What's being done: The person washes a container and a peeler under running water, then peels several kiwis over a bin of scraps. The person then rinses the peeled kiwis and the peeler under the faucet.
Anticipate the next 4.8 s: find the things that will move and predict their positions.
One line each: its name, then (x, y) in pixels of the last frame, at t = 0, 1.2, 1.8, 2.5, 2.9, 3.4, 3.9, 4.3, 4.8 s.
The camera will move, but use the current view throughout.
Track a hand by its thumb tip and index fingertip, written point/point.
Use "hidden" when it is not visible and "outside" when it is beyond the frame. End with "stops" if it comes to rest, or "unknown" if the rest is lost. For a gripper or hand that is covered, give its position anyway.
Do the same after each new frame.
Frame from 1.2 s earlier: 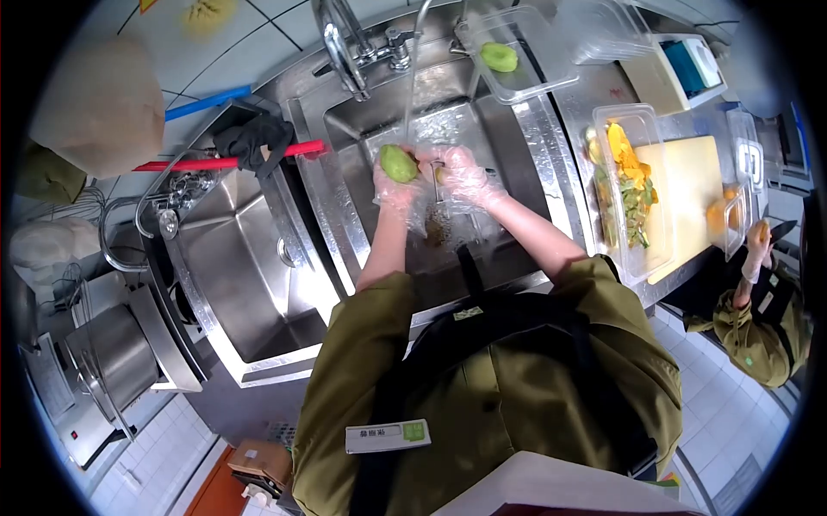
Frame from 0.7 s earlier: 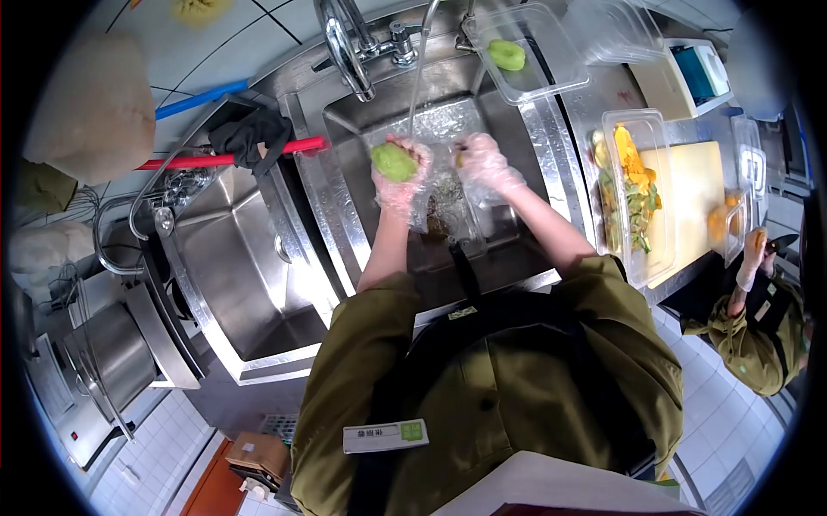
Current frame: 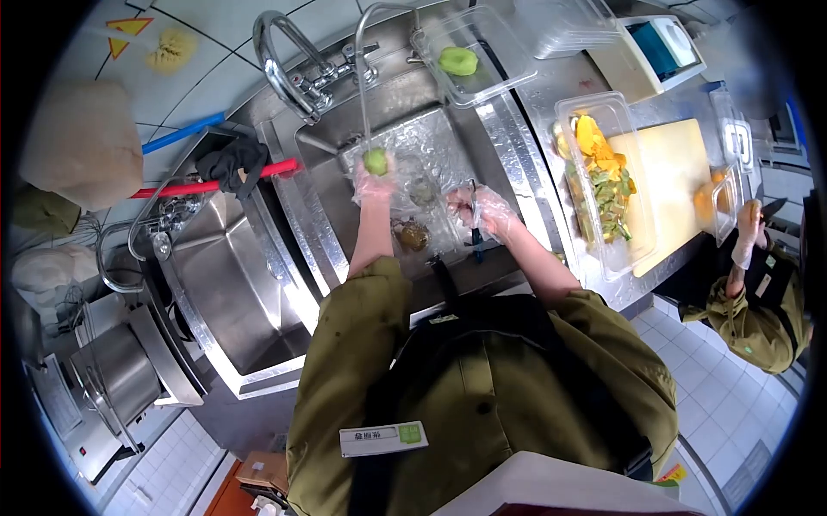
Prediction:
peeled green kiwi: (376, 161) (479, 101) (479, 101) (479, 101) (479, 101) (479, 101) (479, 101) (479, 101) hidden
metal peeler with dark blue handle: (476, 222) (536, 210) (583, 247) (581, 61) (630, 76) (639, 74) (651, 55) (464, 220) (485, 233)
small clear plastic container: (474, 55) (474, 55) (502, 81) (493, 83) (489, 74) (504, 47) (519, 45) stops
stack of clear plastic containers: (566, 22) (566, 22) (566, 22) (566, 22) (571, 15) (580, 21) (594, 37) stops
unpeeled brown kiwi: (410, 236) hidden hidden hidden hidden hidden hidden (395, 217) (399, 188)
left hand: (360, 159)/(372, 151) (456, 78)/(449, 79) (495, 48)/(485, 39) (464, 55)/(459, 47) (458, 45)/(445, 46) (462, 41)/(452, 44) (493, 99)/(491, 100) (411, 228)/(399, 228) (418, 192)/(411, 194)
right hand: (454, 194)/(451, 198) (578, 180)/(568, 172) (588, 214)/(566, 203) (614, 42)/(613, 42) (612, 31)/(616, 42) (625, 42)/(628, 44) (624, 33)/(619, 46) (446, 190)/(447, 201) (470, 203)/(470, 226)

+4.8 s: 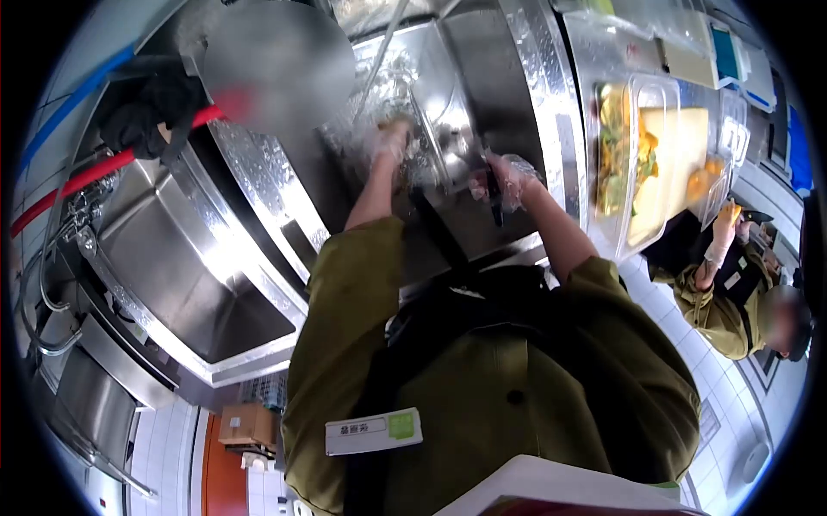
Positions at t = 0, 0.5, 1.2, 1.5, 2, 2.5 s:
metal peeler with dark blue handle: (494, 188) (484, 88) (433, 226) (489, 169) (515, 126) (634, 276)
unpeeled brown kiwi: (392, 126) (371, 127) (346, 189) (372, 191) (367, 203) (375, 184)
left hand: (402, 124)/(389, 123) (347, 114)/(364, 117) (320, 182)/(339, 172) (351, 185)/(364, 176) (346, 194)/(361, 187) (359, 172)/(374, 170)
right hand: (477, 150)/(475, 177) (478, 100)/(484, 104) (450, 238)/(452, 229) (485, 192)/(476, 190) (495, 122)/(490, 120) (625, 274)/(624, 263)

